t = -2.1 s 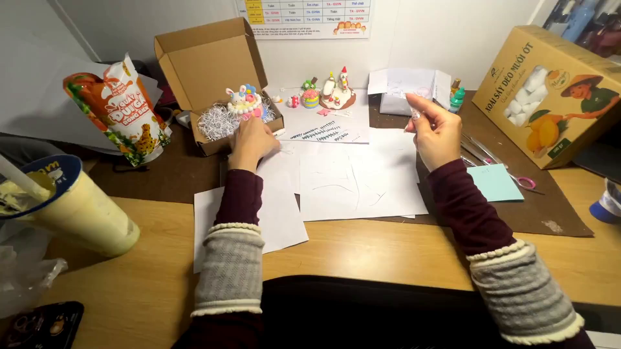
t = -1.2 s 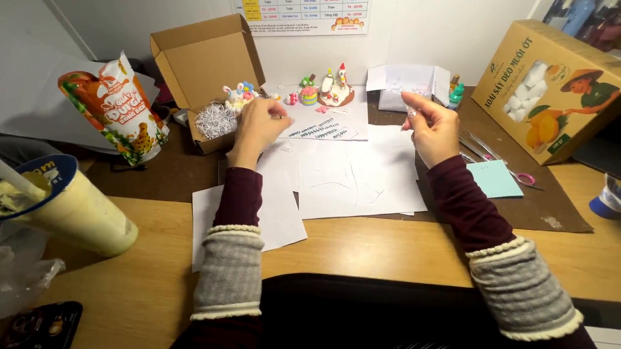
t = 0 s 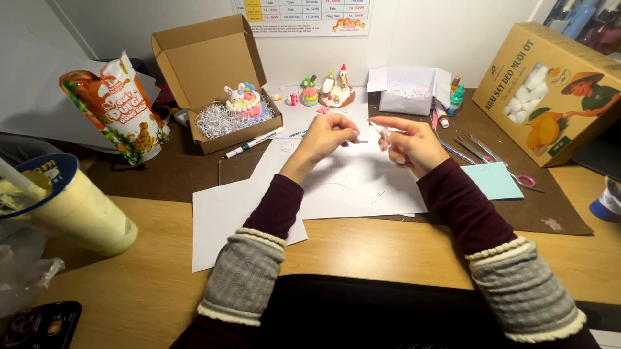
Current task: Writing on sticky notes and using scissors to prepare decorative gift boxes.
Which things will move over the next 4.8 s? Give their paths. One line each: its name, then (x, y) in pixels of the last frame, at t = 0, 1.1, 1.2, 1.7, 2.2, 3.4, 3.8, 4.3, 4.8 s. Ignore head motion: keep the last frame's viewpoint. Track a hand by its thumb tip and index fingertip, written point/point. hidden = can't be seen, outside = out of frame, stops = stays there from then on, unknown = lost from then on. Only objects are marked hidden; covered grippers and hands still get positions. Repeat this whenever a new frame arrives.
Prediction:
white and yellow craft knife: (385, 135) (430, 104) (404, 118) (437, 101) (435, 102) (425, 108) (404, 124) (404, 126) (372, 149)
thin white paper strip: (359, 135) (360, 138) (363, 140) (342, 142) (283, 146) hidden hidden hidden hidden
thin white paper strip: (334, 184) (334, 184) (334, 184) (334, 184) (334, 184) (334, 184) (334, 184) (322, 171) (348, 135)
left hand: (354, 135)/(359, 130) (353, 135)/(358, 136) (353, 132)/(358, 133) (339, 143)/(340, 144) (273, 135)/(264, 131) (318, 182)/(320, 175) (311, 177)/(310, 172) (317, 172)/(320, 169) (343, 133)/(344, 130)
right hand: (385, 136)/(374, 118) (430, 108)/(429, 84) (405, 121)/(401, 99) (437, 104)/(436, 79) (434, 104)/(431, 81) (423, 107)/(419, 87) (403, 124)/(393, 107) (402, 126)/(391, 110) (368, 149)/(355, 127)

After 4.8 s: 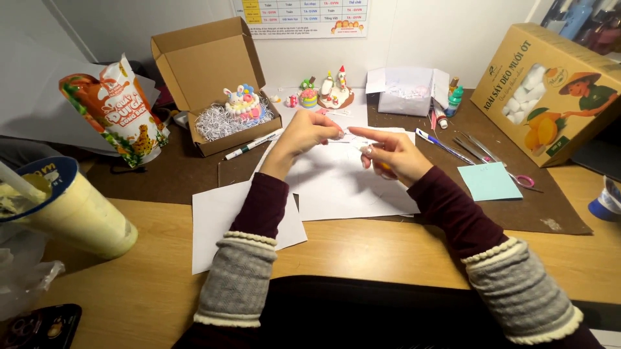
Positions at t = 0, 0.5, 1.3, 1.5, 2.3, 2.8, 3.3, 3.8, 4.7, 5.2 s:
white and yellow craft knife: (369, 150) (374, 142) (421, 109) (377, 144) (413, 112) (412, 114) (408, 117) (399, 121) (389, 140) (401, 121)
thin white paper strip: (344, 137) (352, 137) (349, 140) (354, 139) (278, 145) hidden hidden hidden hidden hidden
thin white paper strip: hidden hidden hidden hidden hidden hidden hidden (354, 193) (368, 167) (377, 152)
left hand: (340, 134)/(341, 131) (348, 140)/(351, 134) (346, 139)/(345, 141) (348, 135)/(348, 137) (273, 142)/(271, 143) (284, 128)/(283, 125) (349, 156)/(348, 148) (352, 192)/(346, 178) (364, 165)/(364, 159) (373, 154)/(377, 144)
right hand: (365, 151)/(352, 129) (373, 144)/(361, 126) (421, 112)/(416, 86) (373, 146)/(362, 120) (412, 115)/(408, 93) (410, 115)/(406, 95) (406, 117)/(400, 98) (400, 121)/(392, 106) (388, 140)/(374, 133) (400, 121)/(391, 105)

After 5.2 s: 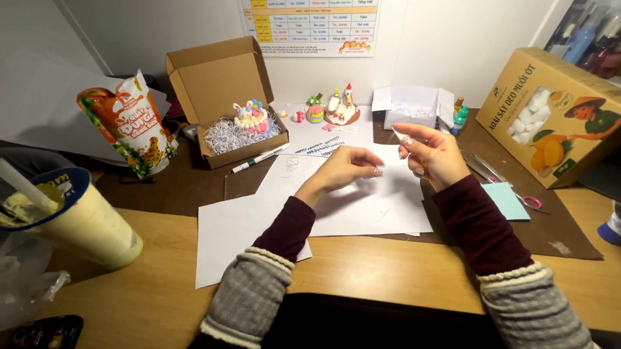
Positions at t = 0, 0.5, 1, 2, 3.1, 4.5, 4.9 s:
white and yellow craft knife: (407, 142) (413, 138) (405, 142) (389, 159) (385, 159) (417, 135) (417, 137)
thin white paper strip: (382, 171) (385, 180) (381, 174) (375, 161) (370, 153) hidden hidden
left hand: (378, 174)/(382, 163) (379, 179)/(385, 176) (375, 180)/(382, 155) (369, 161)/(375, 161) (368, 155)/(372, 153) (357, 183)/(360, 173) (373, 199)/(373, 195)
right hand: (405, 142)/(397, 126) (412, 139)/(407, 123) (403, 142)/(396, 126) (387, 158)/(378, 144) (382, 163)/(373, 142) (419, 136)/(411, 119) (419, 136)/(410, 120)

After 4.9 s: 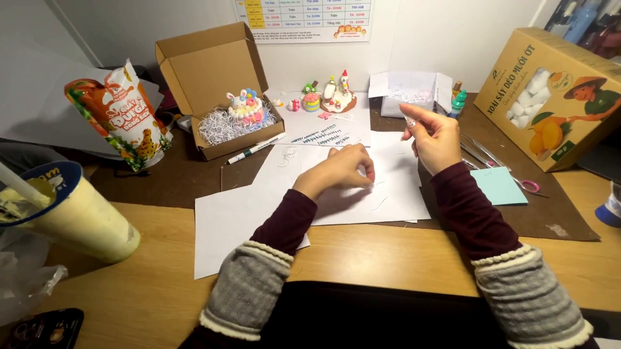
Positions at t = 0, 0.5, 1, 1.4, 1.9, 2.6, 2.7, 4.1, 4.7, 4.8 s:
white and yellow craft knife: (411, 123) (408, 124) (384, 163) (378, 154) (388, 144) (407, 124) (393, 142) (402, 126) stops
thin white paper strip: (380, 203) (376, 205) (353, 155) (359, 149) (368, 147) (367, 149) (369, 144) (290, 150) hidden hidden
left hand: (368, 187)/(368, 184) (370, 208)/(370, 202) (351, 158)/(348, 154) (360, 159)/(355, 153) (365, 148)/(367, 148) (361, 146)/(364, 145) (364, 142)/(368, 140) (289, 141)/(286, 142) (340, 147)/(344, 141) (344, 153)/(348, 150)
right hand: (413, 122)/(404, 105) (411, 124)/(400, 107) (384, 163)/(370, 144) (376, 154)/(362, 143) (386, 144)/(374, 131) (410, 126)/(398, 104) (393, 140)/(382, 119) (405, 128)/(395, 108) stops

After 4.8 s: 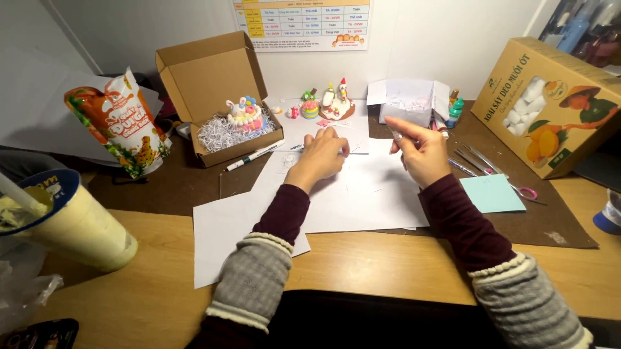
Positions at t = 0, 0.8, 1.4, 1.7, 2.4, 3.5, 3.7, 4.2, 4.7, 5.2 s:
white and yellow craft knife: (398, 137) (396, 139) (397, 141) (395, 143) (394, 148) (393, 163) (395, 155) (391, 158) (392, 162) (385, 150)
white paper sheet: (362, 188) (362, 188) (363, 200) (363, 203) (363, 204) (361, 185) stops
left hand: (341, 159)/(344, 156) (346, 165)/(346, 161) (348, 161)/(350, 161) (352, 169)/(352, 166) (347, 169)/(345, 164) (337, 156)/(337, 156) (318, 160)/(325, 163) (324, 174)/(329, 170) (349, 175)/(347, 180) (351, 172)/(357, 166)
right hand: (401, 136)/(390, 119) (399, 138)/(387, 122) (400, 141)/(385, 124) (400, 143)/(383, 128) (400, 147)/(382, 131) (381, 193)/(390, 162) (382, 185)/(392, 155) (378, 188)/(386, 157) (383, 191)/(388, 160) (374, 166)/(377, 151)

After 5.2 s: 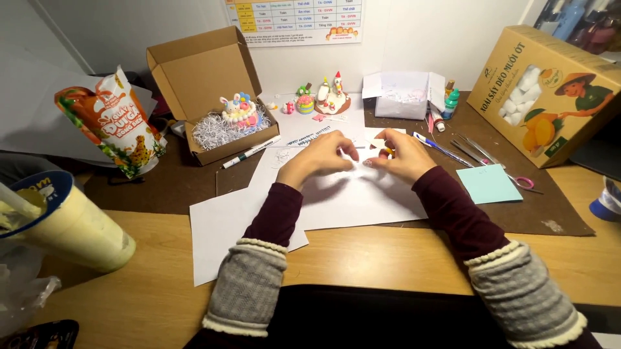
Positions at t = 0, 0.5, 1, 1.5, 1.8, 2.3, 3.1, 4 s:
white and yellow craft knife: (381, 145) (388, 150) (392, 156) (371, 163) (360, 165) (379, 167) (382, 164) (378, 162)
left hand: (348, 168)/(354, 162) (337, 169)/(339, 164) (340, 167)/(338, 169) (325, 188)/(325, 178) (339, 195)/(336, 177) (340, 186)/(345, 177) (347, 184)/(345, 182) (344, 192)/(343, 189)
right hand: (371, 161)/(374, 146) (382, 166)/(383, 157) (386, 168)/(395, 164) (376, 172)/(363, 160) (362, 174)/(353, 168) (380, 180)/(379, 179) (381, 179)/(379, 177) (377, 174)/(367, 172)

